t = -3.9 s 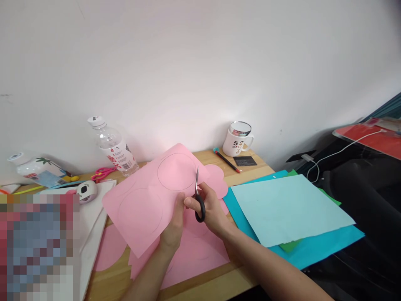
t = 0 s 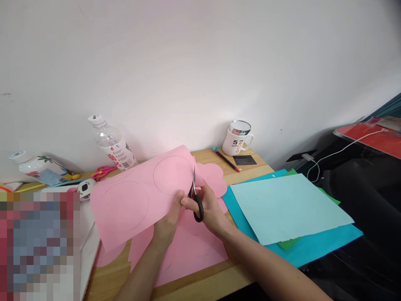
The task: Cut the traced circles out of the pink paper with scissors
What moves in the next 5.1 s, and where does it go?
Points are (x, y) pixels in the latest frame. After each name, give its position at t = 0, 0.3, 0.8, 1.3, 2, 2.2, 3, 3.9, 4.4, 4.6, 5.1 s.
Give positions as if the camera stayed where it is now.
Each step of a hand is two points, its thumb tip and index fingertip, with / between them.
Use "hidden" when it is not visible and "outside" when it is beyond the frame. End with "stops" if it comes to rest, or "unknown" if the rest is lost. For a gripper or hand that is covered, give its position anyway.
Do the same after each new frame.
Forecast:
pink paper sheet with traced circles: (145, 192) (145, 192) (140, 192) (140, 191) (139, 189) (138, 188) (136, 185) (136, 185) (136, 184) stops
left hand: (182, 192)/(176, 186) (182, 192)/(186, 207) (180, 191)/(181, 207) (180, 191)/(176, 188) (181, 193)/(180, 196) (178, 191)/(178, 199) (178, 191)/(176, 185) (179, 191)/(174, 188) (180, 191)/(182, 204) (178, 192)/(178, 201) (180, 192)/(175, 193)
right hand: (179, 202)/(191, 192) (179, 201)/(193, 195) (175, 204)/(186, 189) (178, 206)/(188, 182) (178, 204)/(187, 183) (176, 205)/(186, 183) (176, 210)/(186, 181) (176, 208)/(185, 183) (176, 206)/(185, 183) (174, 206)/(185, 184) (175, 213)/(184, 179)

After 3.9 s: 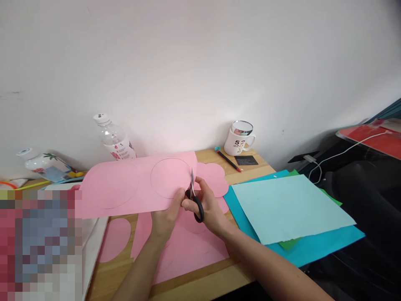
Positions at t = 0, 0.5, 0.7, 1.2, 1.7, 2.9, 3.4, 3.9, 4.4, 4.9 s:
pink paper sheet with traced circles: (140, 183) (140, 181) (139, 180) (138, 179) (138, 180) (140, 179) (138, 177) stops
left hand: (181, 189)/(177, 186) (183, 189)/(185, 202) (181, 190)/(180, 199) (182, 191)/(177, 191) (183, 191)/(178, 192) (183, 189)/(181, 198) (181, 189)/(180, 200) (179, 189)/(178, 194) stops
right hand: (178, 205)/(188, 181) (178, 204)/(187, 182) (177, 204)/(187, 183) (178, 211)/(186, 178) (177, 210)/(186, 180) (178, 213)/(184, 180) (177, 211)/(184, 182) (177, 208)/(185, 182) (176, 217)/(183, 181) (175, 217)/(182, 182)

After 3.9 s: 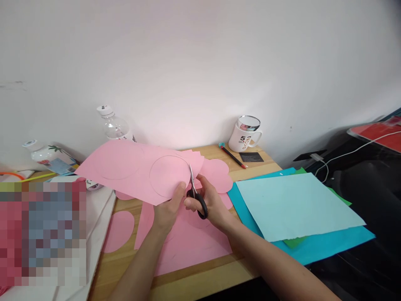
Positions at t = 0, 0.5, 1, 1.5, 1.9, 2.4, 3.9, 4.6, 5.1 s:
pink paper sheet with traced circles: (142, 171) (141, 168) (141, 168) (142, 166) (146, 161) (153, 162) (154, 159) (159, 160) (160, 160)
left hand: (182, 183)/(182, 188) (185, 183)/(183, 187) (185, 183)/(184, 187) (184, 183)/(183, 187) (181, 181)/(179, 188) (185, 183)/(181, 185) (182, 180)/(177, 181) (186, 182)/(182, 185) (184, 182)/(182, 186)
right hand: (181, 203)/(188, 177) (180, 211)/(186, 176) (179, 211)/(186, 177) (180, 209)/(186, 178) (178, 208)/(188, 181) (180, 208)/(189, 177) (179, 208)/(185, 181) (180, 206)/(183, 195) (180, 206)/(189, 197)

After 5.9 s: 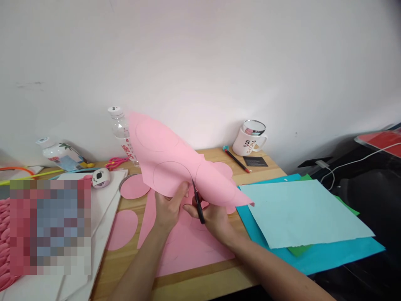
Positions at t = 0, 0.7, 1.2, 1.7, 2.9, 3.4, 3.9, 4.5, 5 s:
pink paper sheet with traced circles: (179, 160) (192, 169) (189, 166) (201, 169) (204, 171) stops
black-handled scissors: (197, 199) (195, 199) (197, 194) stops
left hand: (187, 183)/(184, 190) (187, 181)/(184, 191) (188, 182)/(188, 192) (190, 184)/(188, 190) (188, 184)/(187, 191) (186, 181)/(174, 169) (186, 180)/(176, 169) (188, 181)/(182, 179) (190, 183)/(185, 183)
right hand: (181, 205)/(196, 202) (185, 198)/(192, 210) (187, 197)/(188, 199) (190, 200)/(195, 199) (190, 202)/(193, 200) (188, 205)/(195, 199) (189, 205)/(196, 200) (185, 200)/(195, 198) (186, 204)/(193, 197)

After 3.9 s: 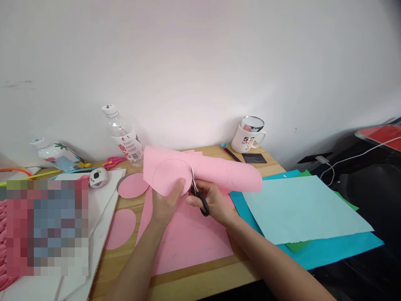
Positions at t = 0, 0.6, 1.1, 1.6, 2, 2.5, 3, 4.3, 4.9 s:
pink paper sheet with traced circles: (200, 169) (201, 168) (203, 170) (203, 168) (203, 167) (205, 167) (207, 170) (212, 166) (210, 166)
left hand: (183, 179)/(173, 167) (185, 180)/(179, 177) (187, 181)/(182, 182) (187, 181)/(182, 182) (186, 181)/(182, 184) (183, 180)/(180, 185) (187, 182)/(181, 177) (187, 183)/(182, 172) (188, 183)/(183, 177)

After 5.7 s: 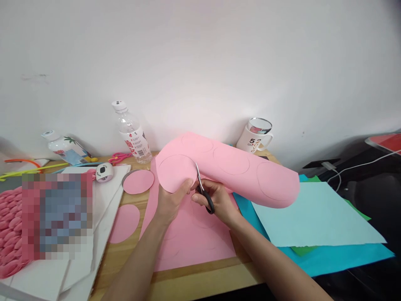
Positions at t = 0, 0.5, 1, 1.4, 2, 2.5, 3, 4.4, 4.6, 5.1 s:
pink paper sheet with traced circles: (222, 165) (219, 165) (220, 157) (219, 159) (218, 157) (217, 157) (216, 156) (214, 162) stops
left hand: (192, 180)/(186, 174) (195, 182)/(188, 174) (196, 183)/(189, 178) (195, 183)/(188, 171) (193, 182)/(188, 178) (194, 183)/(190, 184) (194, 183)/(190, 179) (194, 182)/(190, 175) stops
right hand: (190, 200)/(193, 195) (193, 199)/(195, 196) (193, 202)/(197, 195) (193, 202)/(198, 196) (193, 196)/(197, 195) (192, 204)/(196, 196) (192, 203)/(196, 196) (193, 202)/(201, 194) (193, 203)/(204, 195) (192, 208)/(199, 195)

